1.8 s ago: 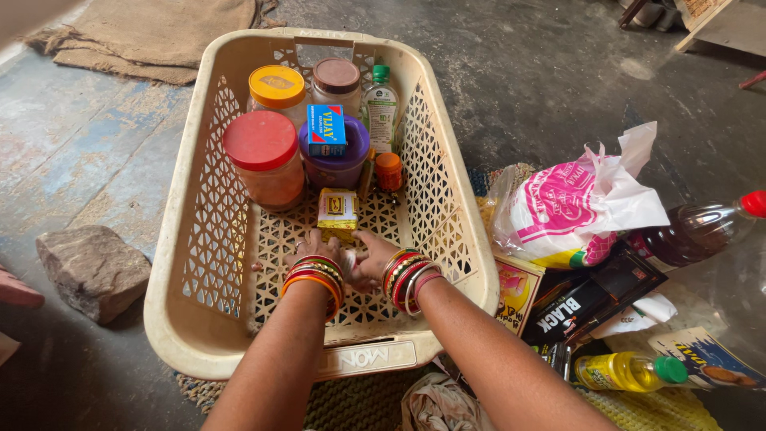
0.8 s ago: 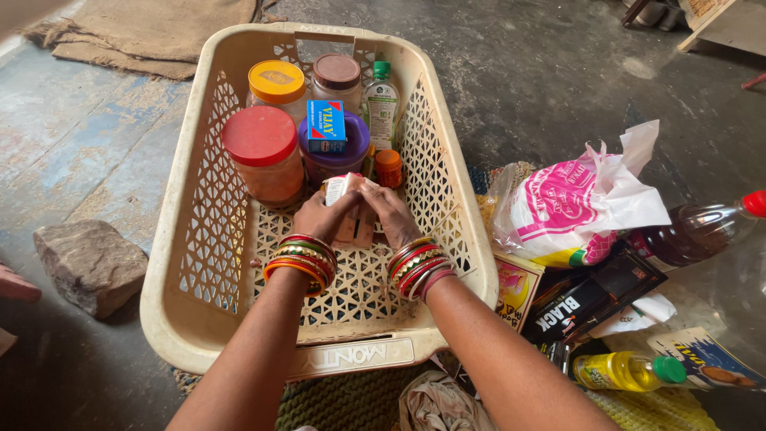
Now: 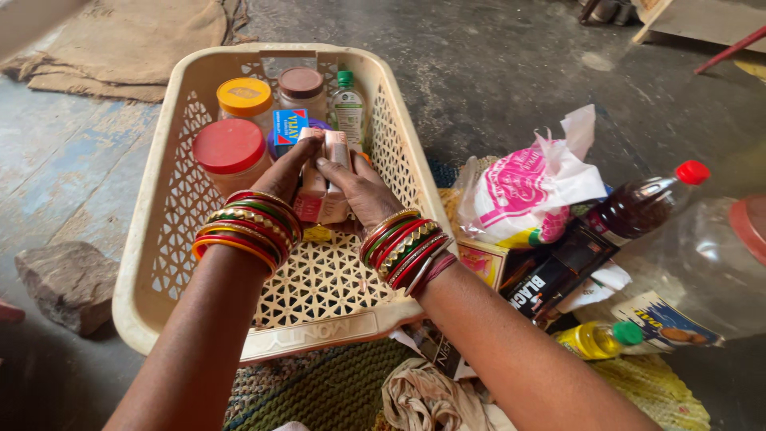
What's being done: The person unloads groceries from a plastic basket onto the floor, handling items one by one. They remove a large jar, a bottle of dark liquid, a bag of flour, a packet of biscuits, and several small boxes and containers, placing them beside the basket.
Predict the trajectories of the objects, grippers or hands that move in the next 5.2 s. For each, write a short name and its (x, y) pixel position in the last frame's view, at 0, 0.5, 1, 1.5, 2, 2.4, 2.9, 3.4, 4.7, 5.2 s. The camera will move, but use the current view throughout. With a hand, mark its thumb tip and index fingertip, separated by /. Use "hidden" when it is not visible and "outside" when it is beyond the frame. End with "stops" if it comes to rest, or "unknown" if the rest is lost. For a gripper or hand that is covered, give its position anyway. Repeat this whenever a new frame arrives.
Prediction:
bundle of small pink boxes: (323, 176) (409, 181) (552, 223) (668, 289) (597, 302) (573, 315) hidden hidden (527, 338) (527, 338)
left hand: (315, 134)/(334, 146) (400, 136)/(407, 154) (522, 177)/(501, 203) (624, 232)/(594, 253) (585, 252)/(548, 265) (573, 268)/(544, 265) (586, 255)/(567, 259) (558, 239)/(536, 241) (546, 197)/(533, 211) (476, 171)/(460, 192)
right hand: (324, 158)/(325, 151) (405, 162)/(400, 149) (544, 197)/(523, 185) (639, 247)/(612, 233) (594, 265)/(579, 253) (572, 276)/(561, 272) (564, 266)/(574, 243) (534, 244)/(541, 227) (517, 194)/(502, 198) (445, 183)/(435, 177)

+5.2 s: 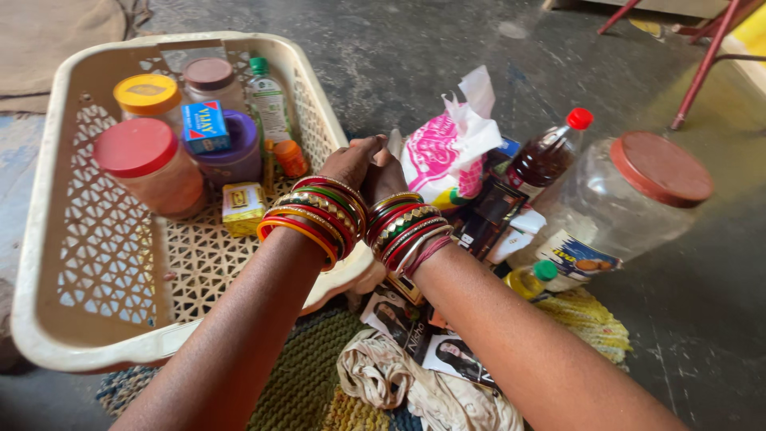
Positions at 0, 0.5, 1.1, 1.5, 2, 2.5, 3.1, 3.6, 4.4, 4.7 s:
bunch of yellow and white packets: (244, 208) (244, 208) (244, 208) (244, 208) (244, 208) (253, 209) (270, 223) (272, 226) (253, 191) (246, 196)
left hand: (379, 136)/(374, 160) (304, 159)/(304, 179) (288, 216)/(275, 230) (259, 229)/(216, 201) (248, 229)/(201, 202) (265, 242)/(228, 203) (261, 244)/(244, 207) (273, 244)/(248, 213) (262, 208)/(232, 182) (252, 195)/(225, 187)
right hand: (355, 152)/(348, 149) (292, 174)/(285, 172) (301, 228)/(296, 221) (289, 231)/(304, 200) (287, 224)/(309, 184) (275, 235)/(274, 195) (284, 240)/(285, 201) (279, 248)/(277, 205) (269, 209)/(267, 177) (266, 214)/(260, 178)

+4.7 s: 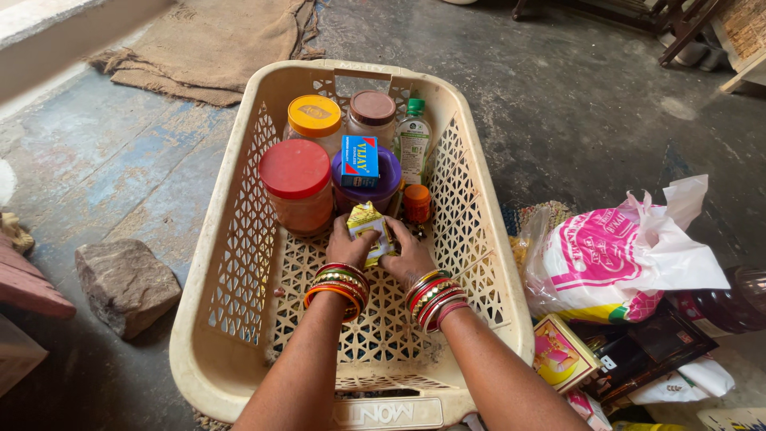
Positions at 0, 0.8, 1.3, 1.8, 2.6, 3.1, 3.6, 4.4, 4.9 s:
bunch of yellow and white packets: (370, 232) (382, 217) (421, 195) (509, 216) (631, 328) (621, 370) (620, 373) stops
left hand: (376, 233)/(350, 215) (374, 200)/(355, 200) (424, 174)/(387, 166) (522, 210)/(473, 183) (652, 331)/(602, 313) (653, 361)/(601, 328) (622, 290)/(606, 288) (456, 223)/(436, 226) (394, 229)/(359, 205)
right hand: (388, 259)/(389, 219) (385, 240)/(400, 206) (427, 216)/(435, 189) (536, 235)/(528, 211) (667, 346)/(651, 330) (652, 350)/(643, 339) (599, 294)/(592, 270) (450, 235)/(440, 224) (397, 231)/(393, 223)

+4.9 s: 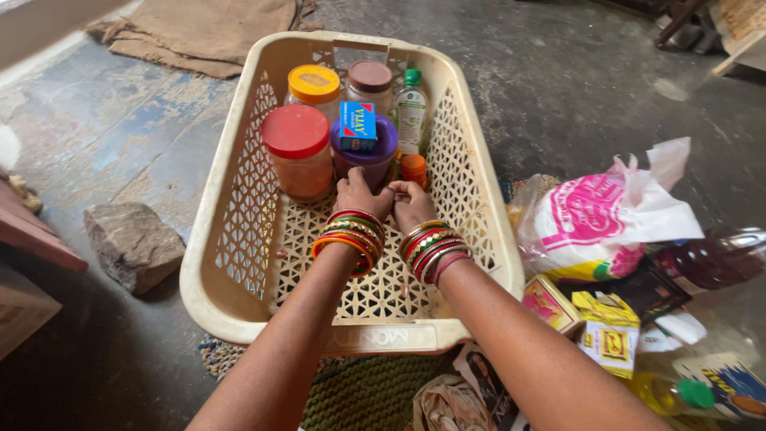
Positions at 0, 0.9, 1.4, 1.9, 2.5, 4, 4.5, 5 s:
jar with bright red lid: (299, 152) (293, 148) (291, 151) (294, 155) (296, 158) (304, 169) (306, 182) (311, 183)
left hand: (390, 191)/(357, 169) (325, 168)/(270, 138) (315, 161)/(277, 148) (318, 162)/(265, 143) (326, 171)/(264, 139) (285, 149)/(272, 146) (277, 154)/(272, 165) (286, 159)/(282, 161)
right hand: (393, 195)/(389, 189) (347, 202)/(382, 165) (345, 202)/(375, 154) (346, 204)/(370, 158) (343, 208)/(363, 166) (318, 176)/(316, 139) (309, 172)/(319, 147) (316, 173)/(330, 173)

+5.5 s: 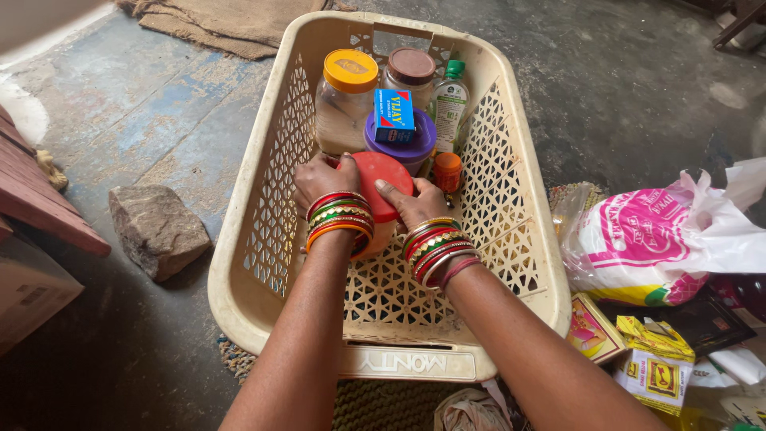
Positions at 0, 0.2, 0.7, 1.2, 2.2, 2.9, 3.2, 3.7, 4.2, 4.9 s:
jar with bright red lid: (376, 201) (387, 204) (449, 194) (649, 199) (626, 253) (592, 283) stops
left hand: (346, 158)/(336, 167) (361, 157)/(342, 163) (432, 111)/(395, 118) (622, 88)/(558, 109) (620, 215)/(579, 202) (623, 225)/(590, 213) (575, 194)/(549, 192) (471, 177)/(437, 170) (419, 203)/(386, 187) (373, 199)/(328, 163)
right hand: (379, 182)/(392, 188) (391, 183)/(402, 190) (484, 174)/(471, 173) (764, 155)/(729, 159) (692, 241)/(668, 226) (627, 225)/(612, 201) (577, 206)/(560, 190) (461, 198)/(453, 177) (425, 210)/(440, 178) (389, 208)/(424, 173)

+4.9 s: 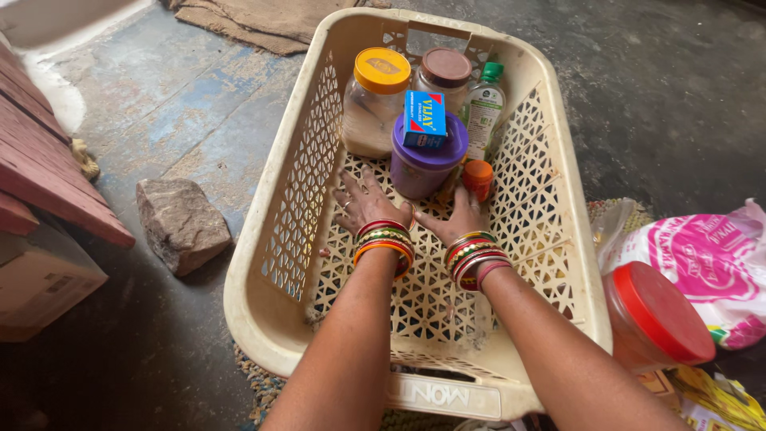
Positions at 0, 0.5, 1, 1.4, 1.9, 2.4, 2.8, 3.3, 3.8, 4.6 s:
blue Vijay box: (425, 119) (425, 119) (425, 119) (405, 121) (382, 131) (395, 129) (436, 130) (501, 141) (690, 206) (750, 311)
purple lidded container: (426, 156) (426, 156) (424, 149) (414, 151) (409, 158) (415, 155) (390, 146) stops
left hand: (405, 208)/(361, 168) (393, 195)/(353, 158) (434, 176)/(377, 134) (415, 154)/(364, 124) (384, 118)/(361, 130) (386, 109)/(376, 132) (428, 116)/(411, 114) (508, 132)/(485, 116) (712, 204)/(640, 180) outside/(723, 288)
right hand: (421, 218)/(460, 183) (431, 198)/(473, 174) (452, 191)/(492, 154) (427, 186)/(452, 142) (402, 178)/(435, 129) (404, 176)/(442, 126) (432, 162)/(459, 112) (514, 165)/(540, 125) (712, 239)/(739, 209) (753, 332)/outside

